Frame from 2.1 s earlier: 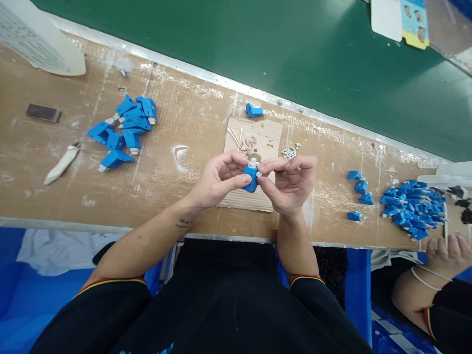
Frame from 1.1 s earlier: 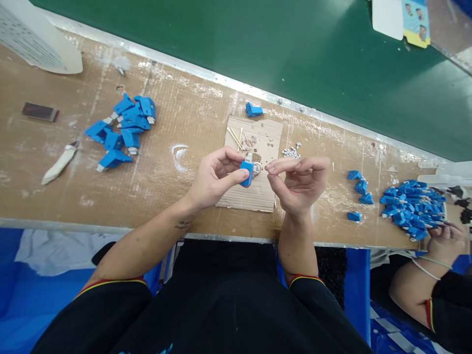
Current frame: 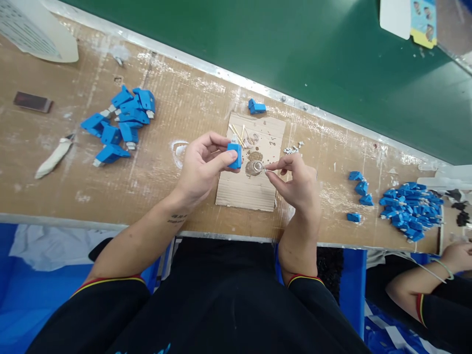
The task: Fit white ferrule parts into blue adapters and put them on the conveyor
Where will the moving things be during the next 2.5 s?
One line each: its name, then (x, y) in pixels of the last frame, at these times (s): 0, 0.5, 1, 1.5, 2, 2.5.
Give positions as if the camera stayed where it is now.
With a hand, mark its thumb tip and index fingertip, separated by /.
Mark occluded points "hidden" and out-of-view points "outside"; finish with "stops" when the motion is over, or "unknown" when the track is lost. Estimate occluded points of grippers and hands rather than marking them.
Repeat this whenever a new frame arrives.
blue adapter: (234, 156) (235, 158) (249, 169) (254, 177) stops
small white ferrule: (263, 169) (262, 168) (281, 169) (264, 173) (262, 172) (260, 173)
left hand: (242, 154)/(226, 147) (243, 155)/(226, 147) (257, 172)/(241, 160) (258, 177)/(251, 169) (259, 177)/(251, 169) (266, 184)/(250, 174)
right hand: (268, 171)/(274, 169) (266, 169)/(269, 168) (277, 173)/(309, 172) (261, 178)/(289, 174) (260, 177)/(287, 174) (258, 178)/(279, 178)

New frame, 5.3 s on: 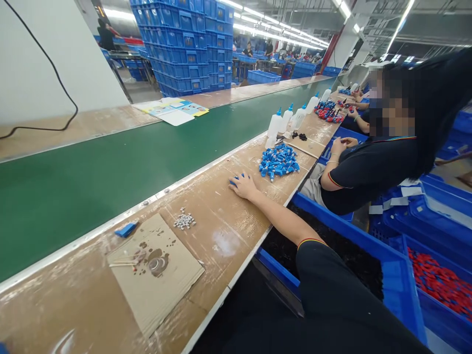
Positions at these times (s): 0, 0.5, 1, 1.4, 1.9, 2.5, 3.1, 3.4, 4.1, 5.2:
blue adapter: hidden hidden hidden (73, 309) (106, 306) (113, 309) (104, 311) (68, 322) (61, 328) (108, 300)
small white ferrule: hidden hidden hidden hidden (150, 274) (151, 284) (141, 286) (158, 259) (156, 260) (131, 282)
right hand: (230, 186)/(230, 181) (239, 173)/(236, 165) (195, 208)/(194, 212) (200, 223)/(200, 228) (151, 275)/(145, 278) (149, 292)/(146, 292) (147, 286)/(146, 280) (163, 257)/(157, 250) (161, 257)/(153, 251) (132, 289)/(148, 263)

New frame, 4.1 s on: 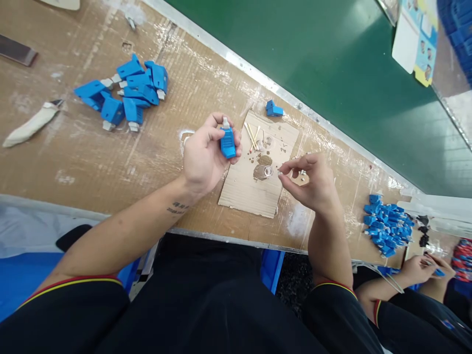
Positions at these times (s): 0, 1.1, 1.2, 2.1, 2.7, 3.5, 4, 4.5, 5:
blue adapter: (228, 143) (276, 185) (276, 185) (273, 183) (274, 184) (360, 191) (356, 202) (363, 203) (363, 203)
blue adapter: (158, 76) (158, 76) (158, 76) (158, 76) (158, 76) (158, 76) (155, 75) (205, 121) (259, 171)
small white ferrule: (280, 174) (289, 187) (286, 187) (280, 183) hidden hidden hidden hidden hidden
left hand: (230, 124)/(226, 127) (282, 214)/(271, 176) (283, 215)/(271, 177) (286, 215)/(266, 177) (285, 211)/(280, 181) (176, 73)/(136, 46) (192, 91)/(159, 70) unknown
right hand: (281, 175)/(295, 171) (283, 193)/(318, 198) (281, 192)/(315, 197) (271, 190)/(304, 195) (275, 194)/(304, 192) (355, 186)/(362, 192) (358, 192)/(372, 193) (299, 179)/(295, 181) (297, 184)/(313, 177)

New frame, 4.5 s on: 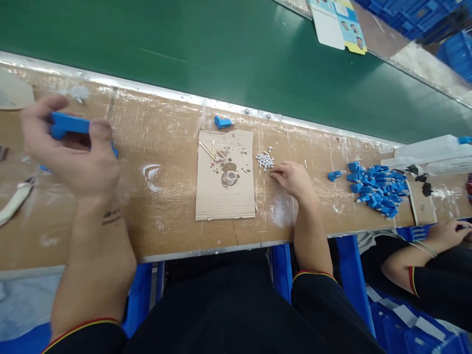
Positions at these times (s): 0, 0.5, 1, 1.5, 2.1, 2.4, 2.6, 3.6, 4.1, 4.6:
blue adapter: (148, 154) (204, 180) (203, 186) (202, 187) (191, 180) (194, 173) (198, 174) (218, 189) stops
small white ferrule: hidden (245, 176) (223, 184) (224, 188) (240, 177) (237, 178) (236, 178) (240, 181) (229, 186) (227, 186)
right hand: (272, 173)/(269, 176) (245, 180)/(249, 171) (226, 189)/(223, 179) (224, 190)/(219, 192) (239, 179)/(251, 168) (239, 178)/(244, 170) (238, 179)/(240, 171) (239, 183)/(265, 173) (229, 192)/(256, 178) (227, 192)/(239, 184)

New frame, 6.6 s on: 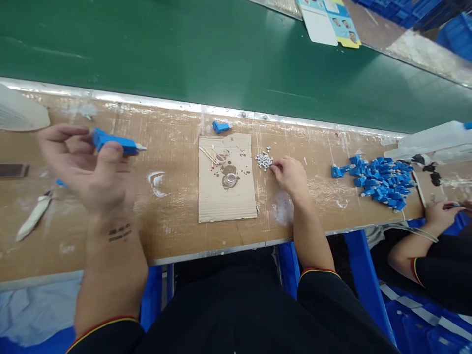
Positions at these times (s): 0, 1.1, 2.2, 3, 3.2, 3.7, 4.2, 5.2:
blue adapter: hidden (203, 196) (188, 171) (217, 175) (223, 181) (220, 181) (220, 181) (225, 195)
small white ferrule: hidden (224, 191) (236, 179) (245, 179) (235, 186) (226, 190) (224, 191) hidden
right hand: (273, 166)/(270, 170) (227, 194)/(234, 181) (239, 181)/(242, 173) (241, 181)/(267, 172) (232, 190)/(256, 180) (220, 196)/(247, 183) (219, 196)/(243, 188) (215, 211)/(214, 186)

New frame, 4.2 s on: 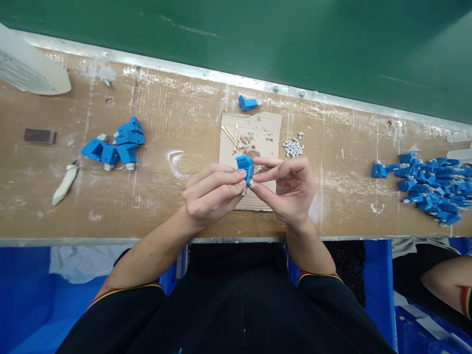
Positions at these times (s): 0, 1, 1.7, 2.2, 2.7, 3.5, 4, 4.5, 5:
blue adapter: (246, 169) (253, 187) (296, 167) (343, 170) (385, 173) (390, 174) stops
blue adapter: (130, 127) (130, 127) (130, 127) (141, 129) (132, 106) (218, 155) (241, 183) (235, 186) (235, 183)
small white ferrule: hidden hidden hidden hidden hidden (288, 148) (261, 188) (257, 190) (260, 186)
left hand: (252, 188)/(241, 191) (256, 193)/(236, 187) (228, 157)/(220, 141) (150, 141)/(142, 132) (151, 105)/(134, 106) (221, 151)/(218, 149) (263, 191)/(252, 183) (262, 188)/(252, 192) (258, 186)/(254, 191)
right hand: (245, 188)/(274, 182) (238, 204)/(243, 177) (279, 167)/(285, 155) unknown

